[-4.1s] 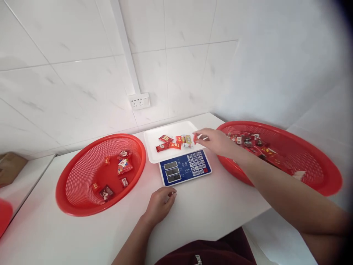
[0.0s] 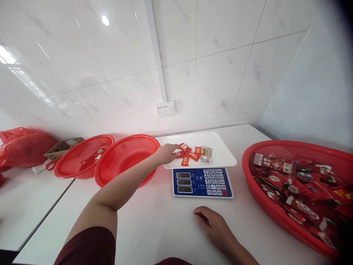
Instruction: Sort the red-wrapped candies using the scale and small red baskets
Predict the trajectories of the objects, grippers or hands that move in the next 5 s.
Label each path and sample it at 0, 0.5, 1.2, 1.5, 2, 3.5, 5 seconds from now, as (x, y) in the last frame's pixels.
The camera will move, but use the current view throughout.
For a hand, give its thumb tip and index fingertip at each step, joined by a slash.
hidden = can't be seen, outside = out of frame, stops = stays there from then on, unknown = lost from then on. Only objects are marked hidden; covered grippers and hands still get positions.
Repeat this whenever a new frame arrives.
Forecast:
dark red candy with round logo: (179, 154) (179, 153) (187, 148) (171, 155) (146, 166) stops
red candy with pale lettering: (184, 147) (184, 147) (187, 147) (181, 144) hidden (145, 160) (145, 160)
small orange-red candy: (193, 156) (193, 156) (193, 156) (193, 156) (194, 157) (153, 160) (153, 160)
small orange-red candy: (197, 151) (197, 151) (197, 151) (197, 151) (197, 151) (198, 154) (211, 152)
clear and gold snack packet: (206, 154) (206, 154) (206, 154) (206, 154) (206, 154) (206, 154) (213, 157)
left hand: (177, 153)/(178, 148) (175, 154)/(181, 148) (183, 151)/(189, 144) (180, 148)/(184, 144) (201, 163)/(196, 153) (196, 160)/(200, 157) (219, 157)/(212, 154)

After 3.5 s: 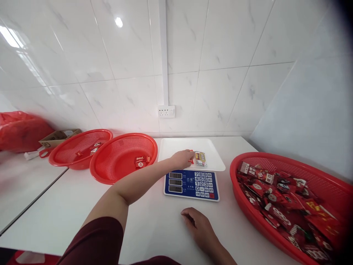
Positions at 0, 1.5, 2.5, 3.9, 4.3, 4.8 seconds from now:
small orange-red candy: (192, 157) (204, 157) hidden (134, 153) stops
clear and gold snack packet: (200, 158) (205, 160) (129, 154) stops
left hand: (190, 162)/(193, 160) (210, 161)/(204, 158) (138, 157)/(137, 151) (191, 219)/(193, 224) stops
right hand: (184, 215)/(181, 219) (185, 215)/(181, 219) (184, 216)/(181, 217) (309, 191)/(303, 188) (272, 218)/(269, 188) (288, 196)/(278, 187)

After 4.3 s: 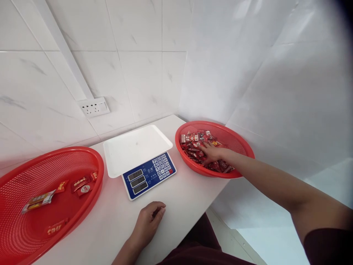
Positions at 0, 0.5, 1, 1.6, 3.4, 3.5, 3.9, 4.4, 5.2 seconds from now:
red and yellow snack packet: hidden hidden hidden hidden hidden hidden (218, 150) (212, 140) (143, 152)
right hand: (205, 164)/(198, 145) (207, 146)/(202, 143) (206, 154)/(200, 143) (205, 150)/(203, 147) unknown

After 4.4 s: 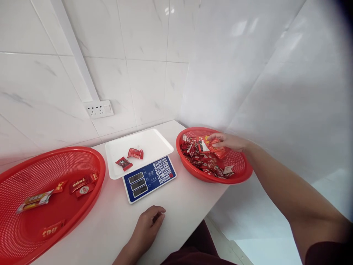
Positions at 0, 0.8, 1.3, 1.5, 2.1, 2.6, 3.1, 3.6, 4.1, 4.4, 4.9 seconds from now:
red and yellow snack packet: (212, 146) (148, 153) stops
dark red Coco candy: hidden hidden hidden hidden hidden (199, 143) (150, 150) (138, 159) stops
red candy with white logo: hidden hidden hidden hidden hidden hidden (149, 143) (140, 148) (137, 145) stops
small dark red candy: hidden hidden hidden hidden hidden hidden (158, 152) (164, 171) (171, 193) (174, 198) (174, 201)
left hand: (163, 214)/(166, 213) (162, 218)/(166, 213) (162, 215)/(166, 213) (162, 214)/(165, 212) (162, 214)/(165, 213) (162, 214)/(165, 213) (162, 218)/(166, 213) (162, 219)/(167, 214) (163, 219)/(167, 214) (163, 217)/(166, 213) (137, 181)/(132, 170)
right hand: (211, 146)/(207, 140) (163, 145)/(158, 138) (202, 155)/(210, 156) (198, 163)/(199, 159) (204, 148)/(203, 147) (198, 147)/(197, 147) (145, 147)/(147, 148) (135, 143)/(136, 137) (161, 184)/(167, 190) (165, 189)/(167, 197) (164, 190)/(163, 197)

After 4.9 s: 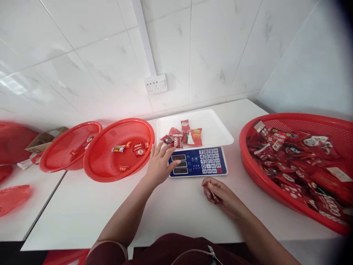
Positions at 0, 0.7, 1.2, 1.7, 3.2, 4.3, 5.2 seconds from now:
red candy with dark picture: (167, 140) (170, 137) (226, 189) hidden hidden hidden hidden
small dark red candy: (216, 198) (216, 201) (248, 204) hidden hidden hidden hidden
left hand: (179, 160)/(175, 149) (171, 140)/(174, 135) (222, 200)/(232, 180) (197, 194)/(197, 173) (188, 201)/(193, 195) (142, 165)/(145, 160) unknown
right hand: (206, 182)/(203, 186) (206, 184)/(202, 188) (241, 183)/(225, 172) (286, 165)/(284, 168) (188, 190)/(192, 197) stops

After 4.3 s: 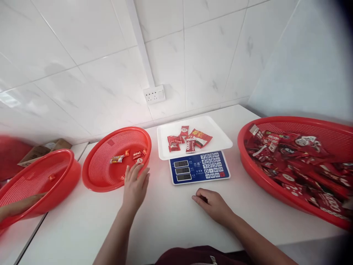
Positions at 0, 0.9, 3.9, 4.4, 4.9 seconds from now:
small red plastic basket: (39, 184) hidden (62, 221) (69, 218) (75, 215)

